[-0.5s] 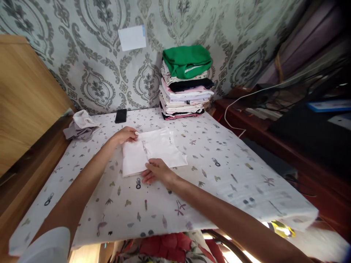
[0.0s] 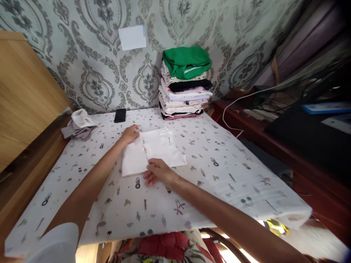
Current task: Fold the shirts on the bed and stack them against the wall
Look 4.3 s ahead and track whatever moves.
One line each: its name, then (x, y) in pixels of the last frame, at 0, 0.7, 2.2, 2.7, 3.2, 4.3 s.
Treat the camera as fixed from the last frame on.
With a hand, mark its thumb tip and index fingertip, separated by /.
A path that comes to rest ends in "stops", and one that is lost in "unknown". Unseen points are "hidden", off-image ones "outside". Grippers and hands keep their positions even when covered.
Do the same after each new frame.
plain white shirt: (154, 150) (153, 151) (163, 148) (164, 145) (166, 148) (163, 145)
left hand: (138, 134)/(139, 131) (144, 145)/(142, 137) (160, 129)/(157, 127) (173, 141)/(167, 133) (176, 146)/(170, 136) (166, 128)/(166, 124)
right hand: (144, 167)/(146, 167) (143, 172)/(139, 173) unknown

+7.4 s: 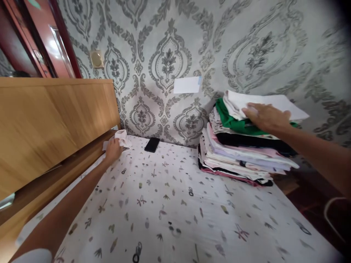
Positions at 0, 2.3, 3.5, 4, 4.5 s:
white T-shirt with plaid letters: (121, 138) (145, 224) (174, 210) (163, 247) (164, 239)
left hand: (124, 146)/(122, 143) (125, 172)/(125, 172) (67, 128)/(71, 127) (130, 161)/(132, 159) (137, 157)/(136, 154)
right hand: (242, 110)/(246, 106) (230, 211)/(239, 215) unknown

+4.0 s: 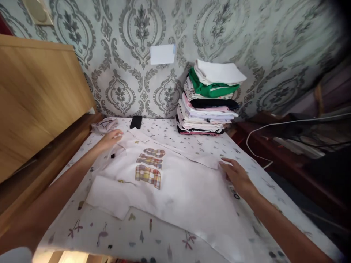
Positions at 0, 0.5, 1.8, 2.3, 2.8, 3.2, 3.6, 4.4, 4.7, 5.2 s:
white T-shirt with plaid letters: (167, 183) (164, 182) (154, 169) (161, 174) stops
right hand: (216, 160)/(218, 159) (210, 158)/(207, 157) (208, 138)/(207, 138) (229, 217)/(229, 201) (237, 218)/(231, 209) (214, 196)/(209, 188) (188, 155)/(186, 149) (188, 137)/(182, 134) (186, 135)/(185, 136) (196, 140)/(193, 140)

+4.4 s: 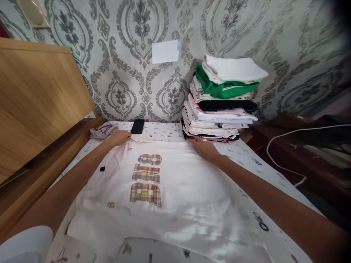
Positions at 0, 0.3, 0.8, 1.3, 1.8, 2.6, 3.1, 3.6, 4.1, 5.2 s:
white T-shirt with plaid letters: (162, 190) (165, 189) (164, 191) (163, 194) (164, 196) (165, 193) (164, 193) (162, 195) (165, 197) (161, 203)
left hand: (129, 138)/(129, 140) (131, 126)/(131, 129) (126, 143)/(125, 146) (120, 160)/(122, 162) (117, 160)/(121, 160) (117, 172)/(117, 175) (112, 145)/(110, 148) (121, 148)/(122, 142) (120, 164)/(121, 159) (112, 215)/(111, 212)
right hand: (195, 145)/(188, 140) (193, 142)/(192, 143) (205, 149)/(201, 148) (211, 158)/(208, 157) (216, 158)/(211, 157) (214, 165)/(212, 165) (164, 160)/(161, 151) (169, 163)/(169, 151) (220, 187)/(219, 171) outside/(243, 262)

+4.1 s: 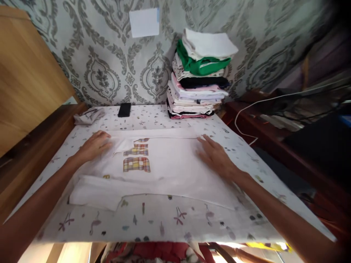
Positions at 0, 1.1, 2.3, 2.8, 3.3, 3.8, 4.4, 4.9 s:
white T-shirt with plaid letters: (154, 164) (150, 166) (151, 155) (153, 152) (151, 153) (148, 152) (145, 151) (139, 153)
left hand: (111, 143)/(112, 139) (109, 178)/(108, 178) (106, 149)/(104, 148) unknown
right hand: (197, 150)/(197, 139) (215, 202)/(208, 194) unknown

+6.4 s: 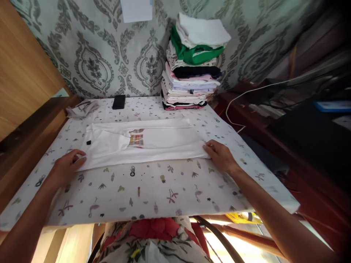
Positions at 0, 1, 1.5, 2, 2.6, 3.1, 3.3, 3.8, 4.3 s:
left hand: (85, 157)/(84, 157) (187, 143)/(184, 143) (196, 139)/(194, 140) (181, 141)/(185, 136) (127, 134)/(124, 127) (89, 135)/(93, 129) (101, 148)/(102, 138) (180, 118)/(182, 117) (183, 117)/(186, 115)
right hand: (203, 146)/(205, 149) (205, 139)/(210, 148) (205, 151)/(204, 150) (191, 148)/(186, 140) (183, 156)/(179, 141) (188, 150)/(186, 142) (192, 150)/(191, 142) (206, 151)/(209, 153) (206, 145)/(209, 150)

